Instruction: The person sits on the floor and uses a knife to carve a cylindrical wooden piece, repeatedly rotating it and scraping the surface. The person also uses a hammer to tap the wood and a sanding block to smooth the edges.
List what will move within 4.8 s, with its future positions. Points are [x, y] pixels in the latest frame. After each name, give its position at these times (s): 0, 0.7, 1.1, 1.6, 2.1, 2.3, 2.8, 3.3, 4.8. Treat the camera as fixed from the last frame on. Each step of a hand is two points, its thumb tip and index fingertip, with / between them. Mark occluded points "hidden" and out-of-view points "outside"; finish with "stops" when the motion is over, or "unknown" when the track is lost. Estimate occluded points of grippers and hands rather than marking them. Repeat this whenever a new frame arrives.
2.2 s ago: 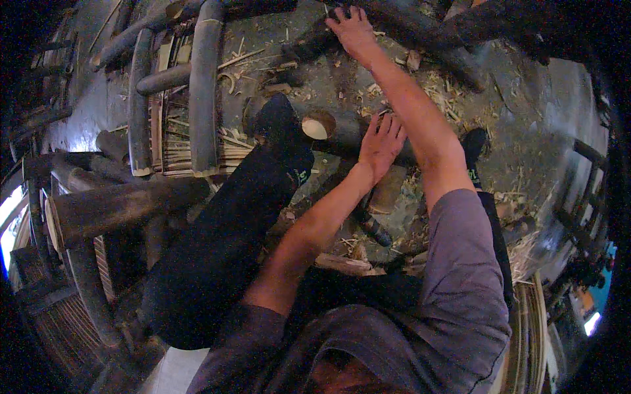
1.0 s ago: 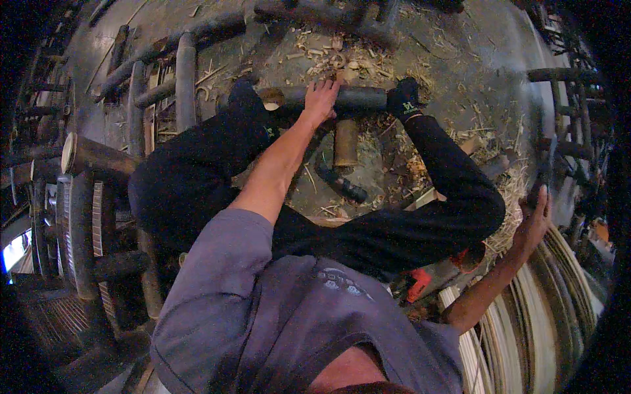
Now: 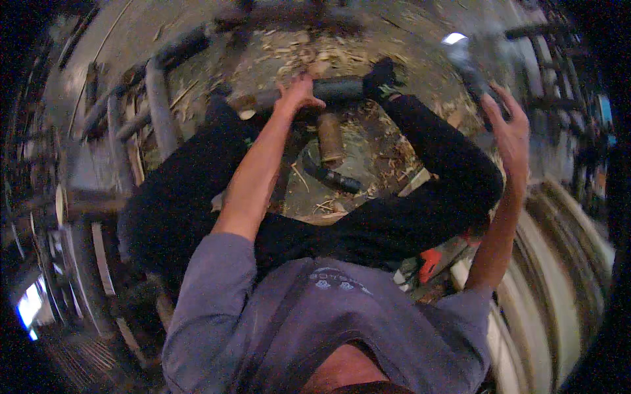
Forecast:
black-handled gouge chisel: [474, 82] [260, 33] [252, 44] [392, 89] [376, 96] [376, 94] [377, 88] [378, 94] [262, 110]
wooden club mallet: [456, 116] [462, 134] [476, 130] [497, 126] [543, 166] [523, 150] [538, 164] [463, 133] [294, 58]
left hand: [322, 105]/[312, 69] [279, 41]/[269, 20] [262, 46]/[255, 32] [402, 103]/[393, 80] [385, 107]/[379, 90] [384, 106]/[378, 88] [383, 100]/[378, 83] [380, 109]/[376, 89] [273, 106]/[262, 100]
right hand: [482, 96]/[489, 84] [468, 131]/[469, 131] [419, 150]/[424, 149] [502, 166]/[499, 164] [522, 188]/[516, 181] [499, 172]/[501, 170] [480, 148]/[487, 145] [454, 139]/[466, 139] [286, 88]/[318, 19]

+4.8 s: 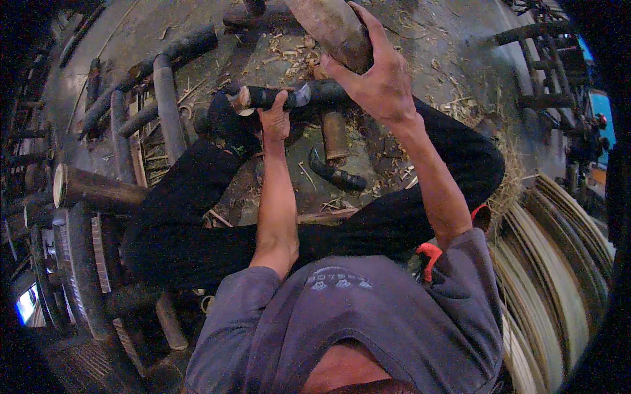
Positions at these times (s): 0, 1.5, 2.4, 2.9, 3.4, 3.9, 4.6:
black-handled gouge chisel: [274, 98] [282, 94] [278, 95] [296, 96] [317, 84] [380, 98] [374, 89]
wooden club mallet: [335, 30] [253, 80] [231, 74] [275, 68] [444, 76] [464, 120] [407, 95]
left hand: [286, 93]/[274, 87] [300, 91]/[288, 85] [303, 90]/[293, 83] [315, 91]/[305, 82] [333, 82]/[322, 76] [382, 108]/[382, 92] [378, 100]/[373, 82]
right hand: [329, 54]/outside [268, 84]/[246, 61] [273, 83]/[243, 53] [332, 98]/[316, 55] [431, 109]/[459, 95] [442, 139]/[465, 137] [394, 118]/[419, 116]

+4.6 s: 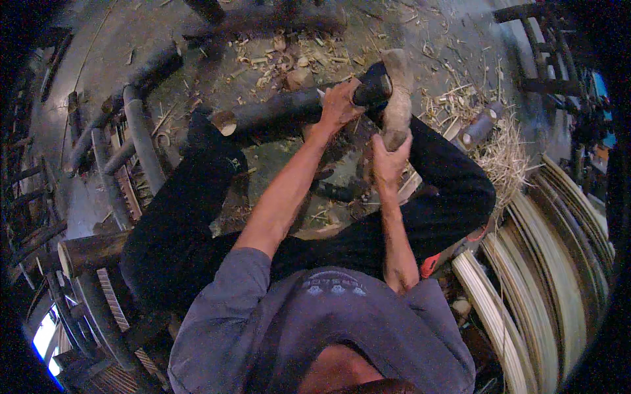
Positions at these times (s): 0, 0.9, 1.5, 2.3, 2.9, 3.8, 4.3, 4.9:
black-handled gouge chisel: [360, 95] [331, 81] [248, 107] [254, 111] [264, 113] [274, 112] [369, 105] [358, 92]
wooden club mallet: [397, 103] [395, 101] [332, 78] [251, 88] [230, 106] [258, 80] [480, 128] [478, 105]
left hand: [365, 106]/[358, 86] [346, 96]/[336, 72] [260, 104]/[250, 97] [274, 105]/[259, 96] [280, 106]/[265, 94] [286, 107]/[277, 106] [383, 119]/[372, 94] [372, 105]/[360, 86]
right hand: [382, 134]/[412, 127] [376, 137]/[406, 128] [331, 126]/[364, 86] [251, 110]/[263, 41] [255, 115]/[229, 83] [302, 113]/[297, 67] [457, 153]/[470, 150] [443, 124]/[458, 126]

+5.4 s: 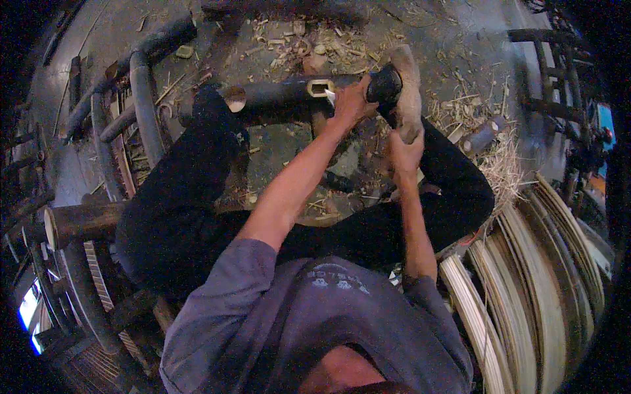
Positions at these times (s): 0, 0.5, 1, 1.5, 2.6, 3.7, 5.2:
black-handled gouge chisel: [368, 91] [327, 42] [275, 91] [277, 94] [370, 98] [353, 85] [280, 89]
wooden club mallet: [407, 97] [406, 91] [350, 49] [242, 66] [470, 142] [398, 99] [256, 67]
left hand: [379, 104]/[371, 83] [343, 52]/[331, 33] [286, 85]/[275, 75] [299, 87]/[296, 79] [369, 108]/[372, 85] [363, 95]/[361, 70] [301, 82]/[290, 69]
right hand: [404, 129]/[426, 121] [381, 125]/[409, 113] [333, 67]/[377, 15] [286, 93]/[272, 47] [441, 157]/[467, 157] [382, 128]/[407, 127] [301, 79]/[279, 42]

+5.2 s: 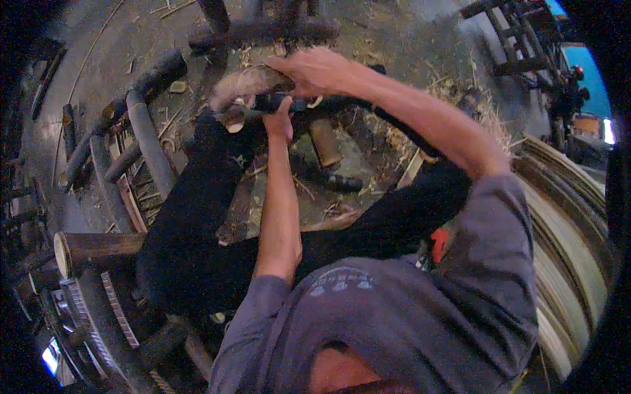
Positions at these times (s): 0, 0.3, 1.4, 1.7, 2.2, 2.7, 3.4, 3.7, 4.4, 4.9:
black-handled gouge chisel: [276, 102] [357, 89] [253, 78] stops
wooden club mallet: [256, 81] [400, 43] [397, 73] stops
curved carving knife: [333, 181] [333, 181] [333, 181] [333, 181] [334, 184] [512, 196] [464, 201] [510, 212] [336, 130] [332, 126]
dark notched bamboo tube: [299, 108] [299, 108] [299, 108] [299, 108] [297, 104] [285, 102] [278, 107] [285, 105] stops
left hand: [290, 96]/[278, 87] [373, 99]/[359, 79] [266, 83]/[250, 71] [287, 76]/[275, 64] [287, 123]/[282, 86] [277, 112]/[274, 82] [285, 121]/[274, 88] [287, 120]/[277, 89] [330, 89]/[323, 103] [345, 117]/[327, 130]
right hand: [295, 87]/[270, 58] [387, 76]/[416, 53] [396, 85]/[405, 78] [342, 157]/[332, 145] [333, 189]/[317, 174] [503, 200]/[512, 195] [469, 201]/[472, 198] [511, 205]/[508, 202] [338, 114]/[340, 111] [321, 132]/[322, 131]

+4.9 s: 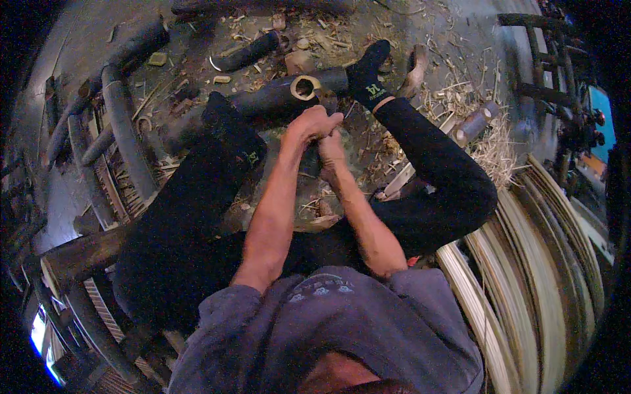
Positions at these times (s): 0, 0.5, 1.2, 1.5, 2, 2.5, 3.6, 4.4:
curved carving knife: [327, 123] [327, 85] [306, 121] [289, 107] [285, 104] [306, 123] [327, 120] [308, 112]
left hand: [344, 116]/[322, 124] [323, 72]/[334, 81] [301, 102]/[309, 118] [303, 87]/[295, 100] [308, 90]/[300, 101] [306, 97]/[303, 114] [334, 87]/[329, 102] [313, 98]/[301, 109]
right hand: [315, 125]/[316, 121] [330, 101]/[327, 84] [309, 133]/[305, 110] [281, 107]/[287, 95] [280, 109]/[288, 96] [296, 128]/[304, 103] [322, 116]/[325, 103] [295, 120]/[295, 103]

